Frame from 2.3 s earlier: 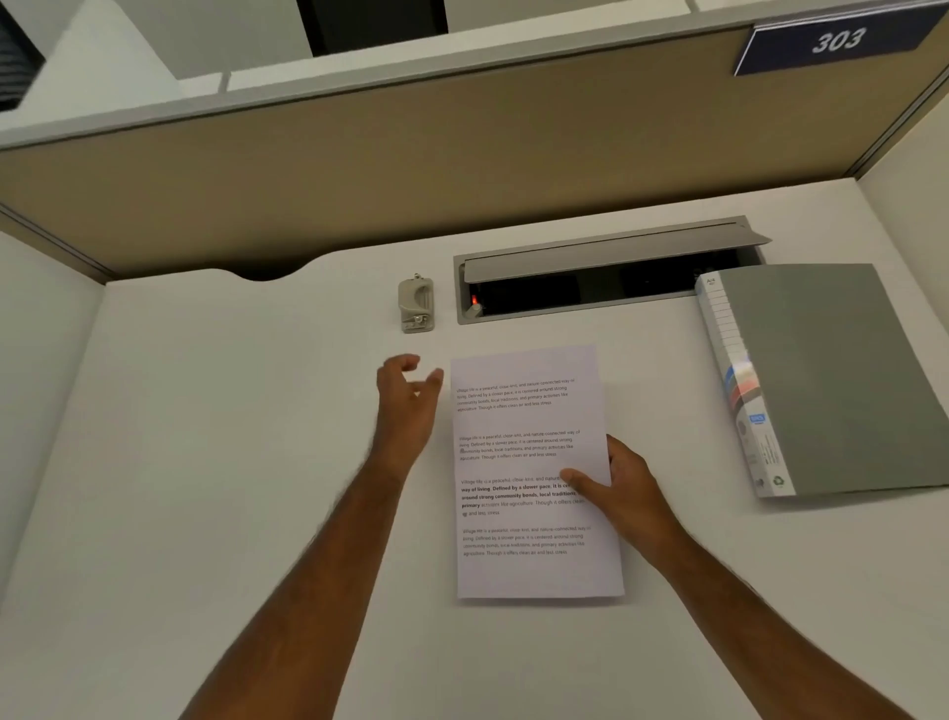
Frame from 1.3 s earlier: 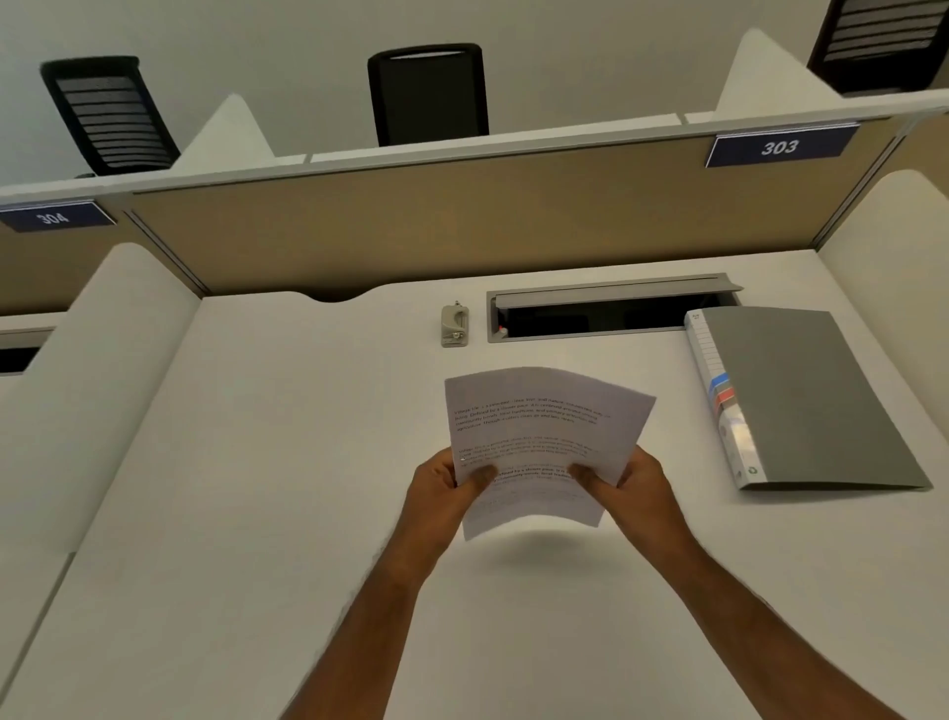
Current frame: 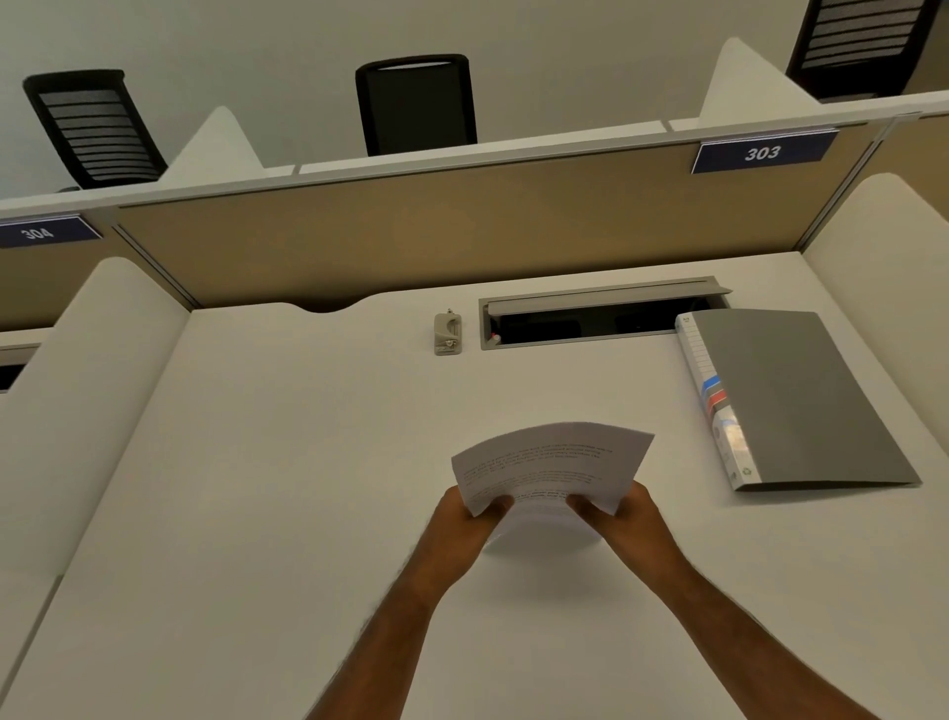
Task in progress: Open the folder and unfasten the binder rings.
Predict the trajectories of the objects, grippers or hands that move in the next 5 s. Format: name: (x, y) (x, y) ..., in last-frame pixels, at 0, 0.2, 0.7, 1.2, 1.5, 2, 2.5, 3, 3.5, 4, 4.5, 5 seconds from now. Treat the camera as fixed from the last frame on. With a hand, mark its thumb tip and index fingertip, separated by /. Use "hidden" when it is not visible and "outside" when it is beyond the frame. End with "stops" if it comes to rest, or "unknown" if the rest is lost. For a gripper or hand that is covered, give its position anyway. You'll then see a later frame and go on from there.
printed white paper sheets: (546, 482) (546, 474) (528, 486) (506, 508) (465, 511) (385, 513) (305, 521) (290, 524) (302, 528) (294, 525) stops
left hand: (508, 494)/(514, 467) (504, 490)/(510, 468) (496, 495)/(480, 470) (467, 508)/(452, 488) (425, 509)/(412, 489) (339, 511)/(329, 494) (266, 517)/(256, 500) (252, 528)/(237, 502) (259, 535)/(229, 510) (346, 512)/(320, 478) (463, 505)/(440, 462) (577, 527)/(555, 475)
right hand: (571, 496)/(574, 465) (569, 494)/(572, 464) (559, 506)/(565, 478) (545, 518)/(546, 502) (509, 520)/(513, 503) (431, 532)/(432, 496) (354, 553)/(351, 509) (330, 556)/(325, 522) (349, 559)/(355, 506) (411, 536)/(440, 488) (511, 522)/(534, 487) (607, 538)/(625, 491)

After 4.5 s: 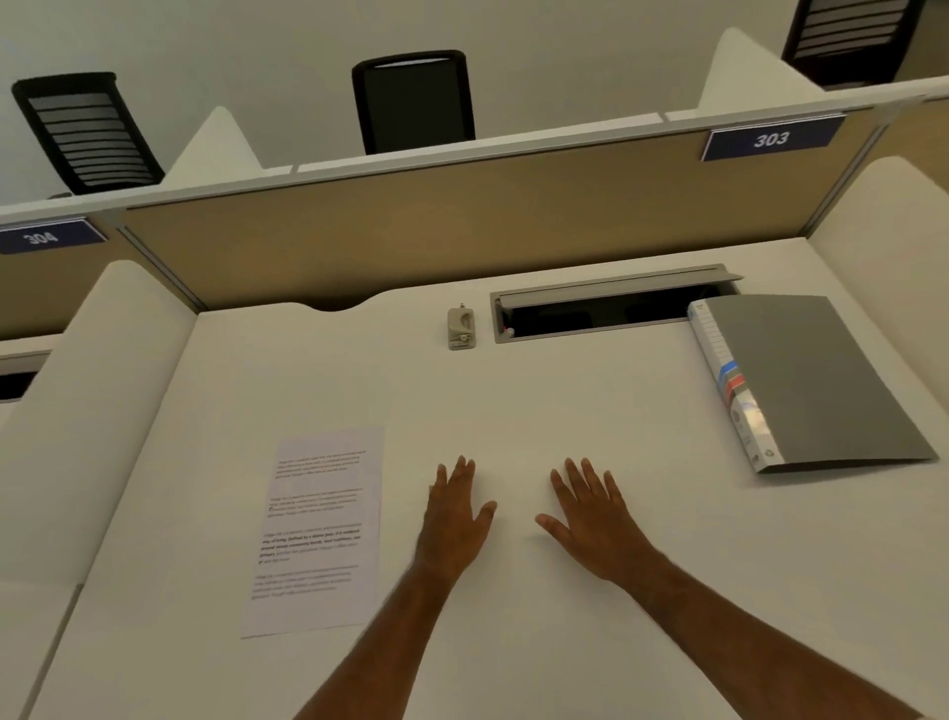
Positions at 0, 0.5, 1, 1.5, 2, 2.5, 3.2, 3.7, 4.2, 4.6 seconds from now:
grey ring binder folder: (802, 379) (802, 379) (802, 379) (802, 379) (789, 384) (773, 383) (668, 419) (601, 440) (565, 463) (542, 475)
left hand: (490, 496)/(464, 455) (605, 513)/(580, 463) (656, 513)/(634, 461) (671, 506)/(650, 456) (672, 491)/(656, 447) (660, 473)/(659, 455) (610, 434)/(603, 419) (510, 386)/(514, 380) (444, 440)/(458, 412) (396, 450)/(408, 428)
right hand: (541, 511)/(558, 476) (638, 522)/(650, 476) (725, 518)/(739, 491) (827, 457)/(814, 461) (818, 443)/(814, 440) (779, 446)/(788, 429) (661, 492)/(666, 469) (589, 541)/(587, 525) (541, 576)/(542, 553) (542, 551)/(550, 531)

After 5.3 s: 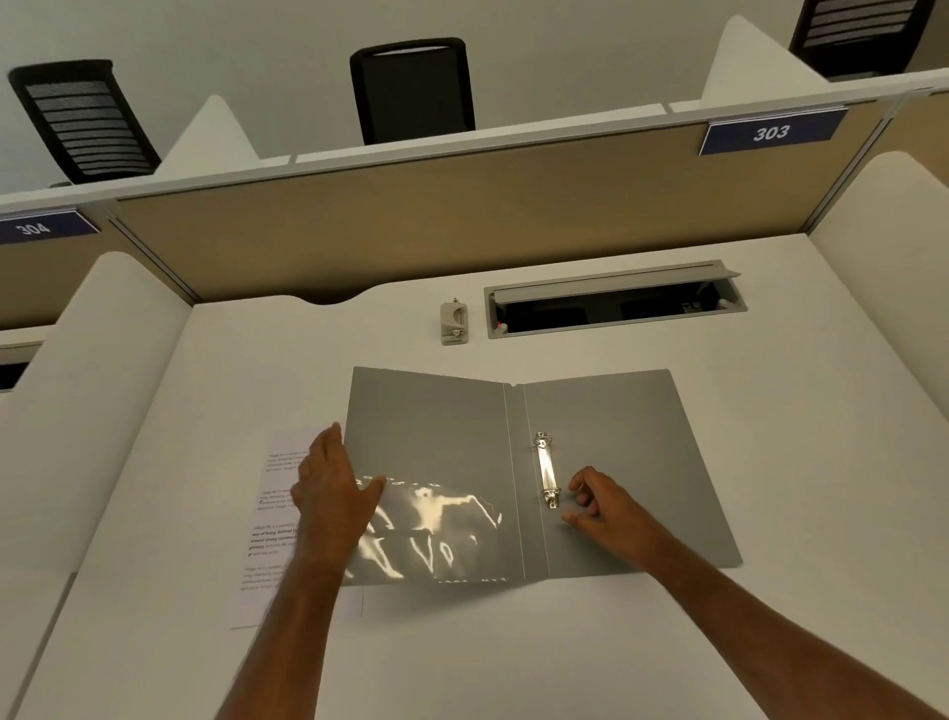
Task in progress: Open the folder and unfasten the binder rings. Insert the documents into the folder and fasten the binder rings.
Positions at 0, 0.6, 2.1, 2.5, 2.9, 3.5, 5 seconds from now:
left hand: (384, 483)/(341, 429) (520, 502)/(510, 466) (554, 502)/(546, 499) (550, 502)/(546, 494) (539, 507)/(536, 482) (374, 484)/(365, 466) (307, 538)/(253, 564)

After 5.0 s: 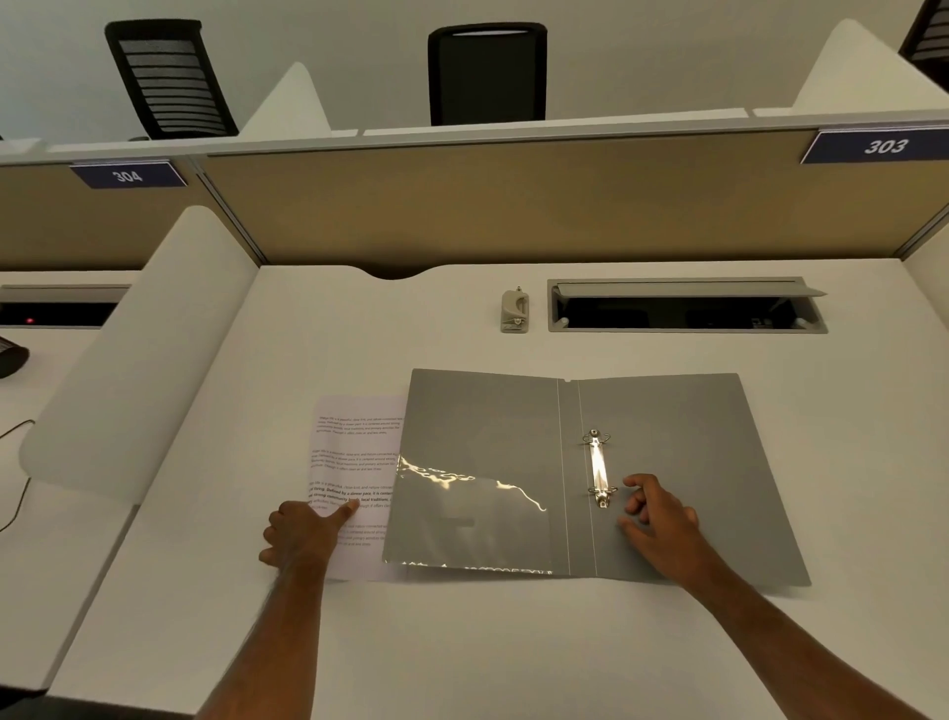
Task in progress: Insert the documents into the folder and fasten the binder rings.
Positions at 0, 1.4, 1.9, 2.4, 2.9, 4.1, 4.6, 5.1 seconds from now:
printed white paper sheets: (357, 482) (414, 375) (560, 425) (611, 446) (655, 439) (672, 445) stops
left hand: (357, 503)/(304, 520) (412, 401)/(378, 390) (554, 452)/(522, 429) (603, 471)/(571, 449) (599, 480)/(583, 464) (602, 483)/(598, 471) (611, 488)/(606, 484) (603, 480)/(602, 482)
right hand: (623, 523)/(622, 489) (601, 502)/(613, 481) (599, 461)/(590, 457) (642, 465)/(649, 444) (692, 455)/(702, 436) (706, 455)/(718, 437) (715, 461)/(725, 439) (714, 460)/(722, 440)

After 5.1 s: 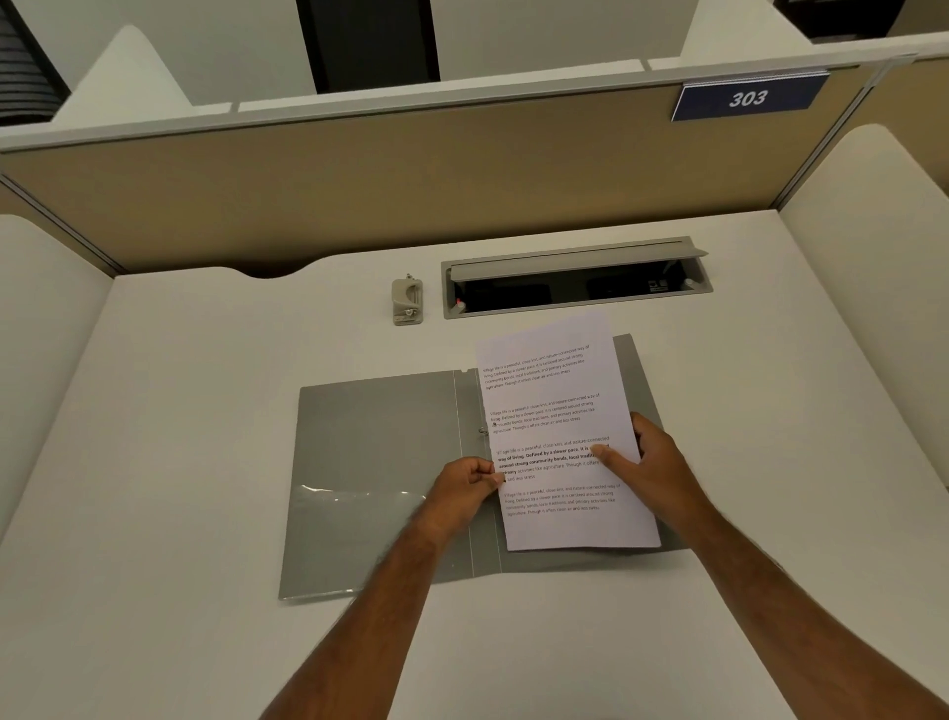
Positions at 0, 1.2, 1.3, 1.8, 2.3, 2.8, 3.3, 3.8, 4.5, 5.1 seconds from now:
printed white paper sheets: (562, 434) (568, 437) (568, 437) (566, 436) (567, 436) (568, 445) (562, 448) (556, 449) (558, 452) (564, 447)
left hand: (499, 474)/(500, 476) (501, 422)/(500, 425) (501, 421)/(500, 424) (500, 420)/(500, 424) (499, 419)/(501, 426) (506, 431)/(495, 418) (550, 431)/(548, 430) (568, 433)/(571, 441) (551, 441)/(540, 431) (493, 472)/(473, 431)
right hand: (596, 445)/(604, 422) (597, 438)/(609, 420) (597, 438)/(609, 421) (600, 441)/(610, 425) (602, 444)/(611, 428) (602, 454)/(613, 441) (615, 445)/(603, 452) (575, 463)/(587, 446) (577, 464)/(589, 447) (586, 473)/(602, 432)

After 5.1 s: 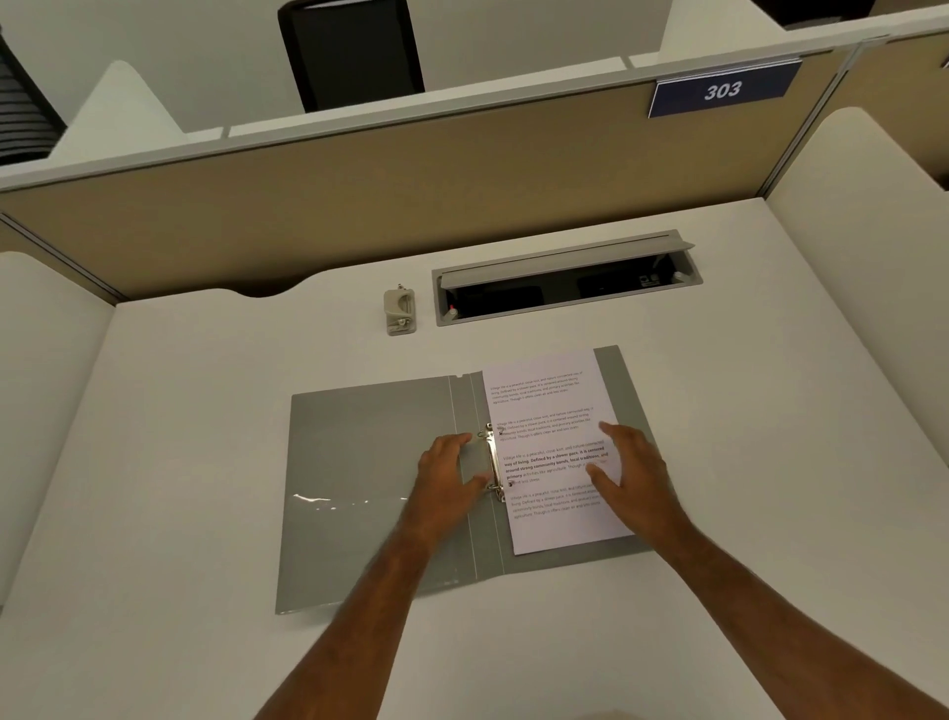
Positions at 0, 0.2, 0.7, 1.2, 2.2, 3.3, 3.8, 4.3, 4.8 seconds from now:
printed white paper sheets: (559, 448) (559, 448) (559, 448) (559, 448) (559, 448) (548, 442) (540, 445) (529, 448) (530, 448)
left hand: (490, 476)/(469, 436) (489, 489)/(463, 425) (488, 489)/(474, 423) (494, 485)/(479, 422) (530, 523)/(510, 447) (536, 529)/(510, 458) (533, 475)/(517, 452) (524, 443)/(524, 435) (524, 438)/(523, 437)
right hand: (582, 472)/(596, 430) (538, 490)/(542, 437) (512, 486)/(506, 424) (510, 484)/(504, 422) (612, 497)/(640, 467) (572, 463)/(593, 454) (567, 474)/(582, 456) (534, 505)/(548, 469) (522, 512)/(547, 459)

